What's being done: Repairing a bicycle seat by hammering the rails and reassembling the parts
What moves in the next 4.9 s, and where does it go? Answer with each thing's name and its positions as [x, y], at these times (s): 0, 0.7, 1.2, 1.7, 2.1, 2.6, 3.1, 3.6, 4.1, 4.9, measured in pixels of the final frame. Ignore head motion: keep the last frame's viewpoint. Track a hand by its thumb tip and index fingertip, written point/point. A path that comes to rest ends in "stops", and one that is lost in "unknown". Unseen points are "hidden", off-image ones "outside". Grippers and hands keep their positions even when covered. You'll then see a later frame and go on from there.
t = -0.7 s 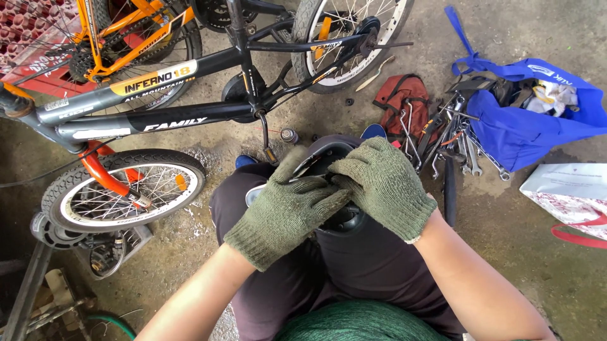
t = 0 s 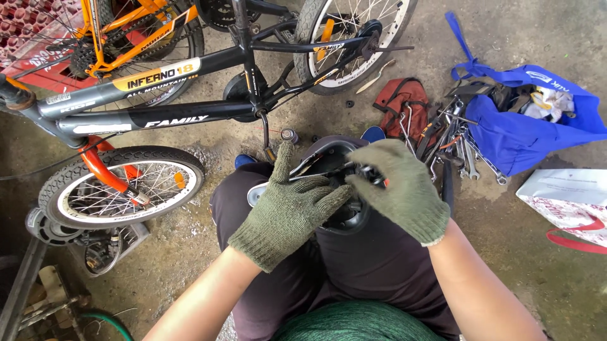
black metal seat clamp: [370, 175] [372, 184] [353, 187] [348, 185] [344, 183] stops
left hand: [321, 205]/[344, 193] [320, 208]/[346, 192] [322, 215]/[347, 178] [325, 215]/[345, 181] [327, 205]/[340, 188] [333, 220]/[342, 194] [329, 208]/[341, 187] [335, 208]/[339, 179] [332, 209]/[337, 186] [331, 208]/[337, 187]
right hand: [348, 180]/[350, 152] [365, 200]/[365, 158] [354, 197]/[346, 162] [347, 196]/[345, 169] [346, 194]/[339, 166] [345, 193]/[338, 166] [342, 195]/[337, 166] [344, 197]/[339, 168] stops

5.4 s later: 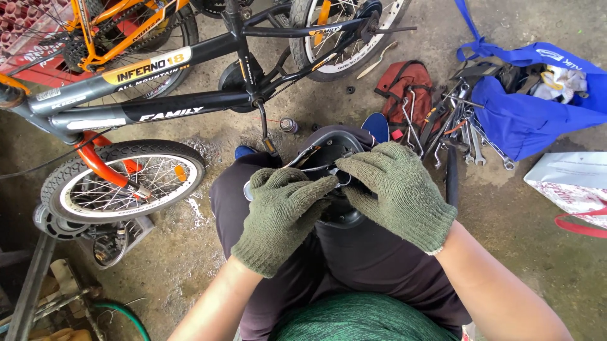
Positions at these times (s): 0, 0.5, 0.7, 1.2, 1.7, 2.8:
left hand: [332, 204]/[336, 180] [328, 202]/[337, 172] [332, 199]/[338, 169] [338, 205]/[338, 174] [331, 207]/[332, 165] [336, 203]/[337, 175]

